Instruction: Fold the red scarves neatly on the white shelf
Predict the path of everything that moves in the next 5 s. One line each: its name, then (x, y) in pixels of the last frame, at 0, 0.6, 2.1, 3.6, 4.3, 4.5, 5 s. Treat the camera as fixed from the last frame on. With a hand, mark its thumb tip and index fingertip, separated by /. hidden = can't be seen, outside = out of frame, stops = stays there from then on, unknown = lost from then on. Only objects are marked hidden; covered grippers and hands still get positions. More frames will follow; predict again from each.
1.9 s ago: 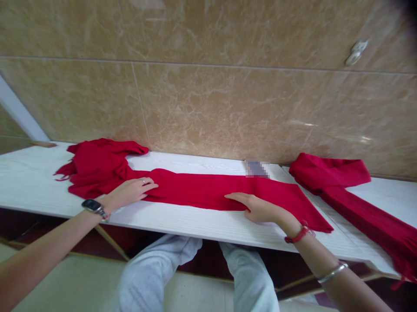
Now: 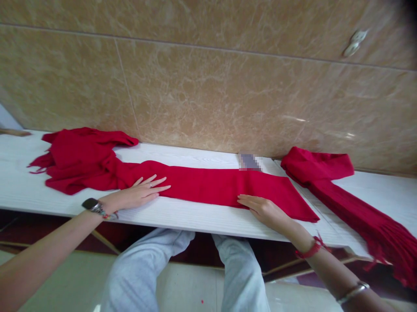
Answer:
long red scarf: (182, 184) (183, 184) (186, 184) (187, 183) (186, 181) (189, 187) (192, 186)
left hand: (157, 194)/(169, 187) (158, 196)/(169, 187) (185, 187)/(194, 180) (224, 200)/(231, 188) (217, 182)/(221, 178) (206, 174)/(206, 171) (206, 171)/(203, 172)
right hand: (250, 207)/(236, 203) (255, 206)/(237, 199) (260, 216)/(247, 208) (267, 195)/(272, 184) unknown

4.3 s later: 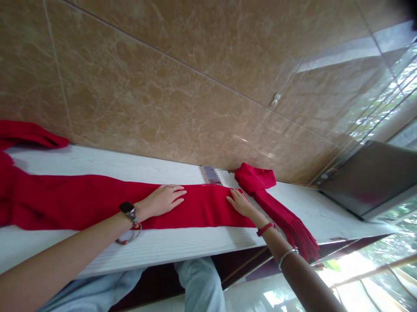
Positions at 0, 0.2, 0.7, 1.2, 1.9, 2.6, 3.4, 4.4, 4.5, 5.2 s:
long red scarf: (145, 201) (148, 207) (152, 207) (150, 204) (151, 200) (154, 203) (151, 204) (149, 206) (150, 206) (152, 209)
left hand: (183, 199)/(186, 194) (170, 191)/(169, 186) (171, 188)/(168, 188) (155, 183)/(161, 170) (164, 204)/(178, 205) (159, 220)/(174, 215) (162, 220)/(172, 216) (117, 218)/(133, 216) (117, 220)/(132, 217) (147, 217)/(156, 197)

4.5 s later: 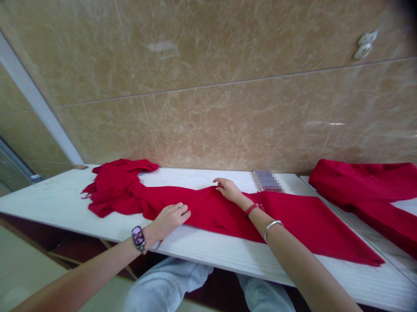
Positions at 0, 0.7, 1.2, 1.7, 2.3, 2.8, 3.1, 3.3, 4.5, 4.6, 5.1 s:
long red scarf: (201, 208) (201, 210) (199, 209) (195, 209) (193, 207) (193, 208) (194, 208) (193, 210) (199, 211) stops
left hand: (179, 215)/(189, 216) (198, 217)/(205, 201) (190, 202)/(192, 191) (202, 232)/(210, 223) (201, 221)/(206, 223) (202, 223)/(204, 225) (203, 221)/(206, 221) (202, 228)/(204, 232) (208, 206)/(210, 195) (205, 206)/(206, 195) (213, 202)/(214, 192)
right hand: (218, 189)/(212, 183) (226, 230)/(218, 225) (231, 229)/(217, 215) (230, 227)/(216, 223) (222, 234)/(219, 225) (239, 231)/(233, 231) (243, 225)/(237, 225) (243, 238)/(238, 239) (238, 217)/(240, 203) (250, 217)/(253, 204) (265, 209)/(260, 198)

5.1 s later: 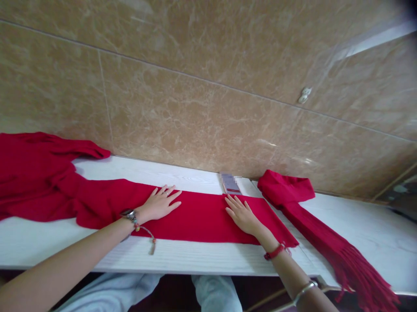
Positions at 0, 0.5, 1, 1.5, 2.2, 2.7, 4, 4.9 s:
long red scarf: (164, 214) (165, 211) (165, 209) (160, 210) (157, 213) (160, 213) (152, 214) (152, 215)
left hand: (179, 203)/(181, 192) (177, 201)/(179, 192) (177, 201)/(179, 191) (176, 200)/(177, 192) (173, 200)/(170, 191) (173, 200)/(168, 189) (40, 207)/(48, 187) (55, 226)/(81, 205)
right hand: (227, 209)/(223, 198) (231, 207)/(229, 194) (258, 208)/(256, 200) (180, 204)/(182, 191) (177, 207)/(176, 196) (178, 208)/(178, 196) (166, 222)/(161, 210) (168, 221)/(163, 210)

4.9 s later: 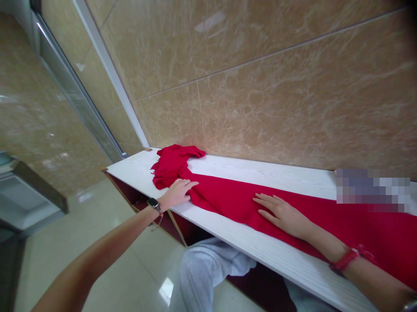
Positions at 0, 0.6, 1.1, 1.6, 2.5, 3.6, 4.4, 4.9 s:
left hand: (189, 194)/(198, 184) (161, 180)/(164, 178) (173, 180)/(181, 178) (197, 192)/(201, 192) (207, 185)/(211, 186) (234, 213)/(246, 213) (245, 215)/(257, 210) (252, 210)/(266, 208)

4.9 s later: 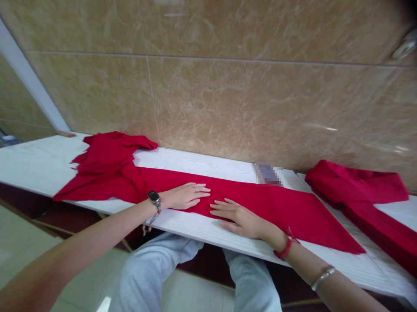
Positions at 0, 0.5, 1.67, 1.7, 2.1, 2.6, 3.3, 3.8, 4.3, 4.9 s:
left hand: (200, 201)/(211, 197) (212, 187)/(219, 181) (202, 196)/(206, 182) (201, 196)/(205, 182) (190, 198)/(196, 184) (189, 203)/(194, 195) (173, 202)/(180, 202) (172, 205)/(179, 206) (170, 208)/(176, 209) (184, 207)/(190, 194)
right hand: (219, 226)/(207, 214) (219, 228)/(206, 214) (216, 202)/(215, 189) (217, 203)/(215, 189) (208, 212)/(203, 196) (220, 211)/(211, 196) (197, 207)/(194, 207) (196, 208)/(196, 211) (193, 211)/(194, 213) (198, 208)/(195, 193)

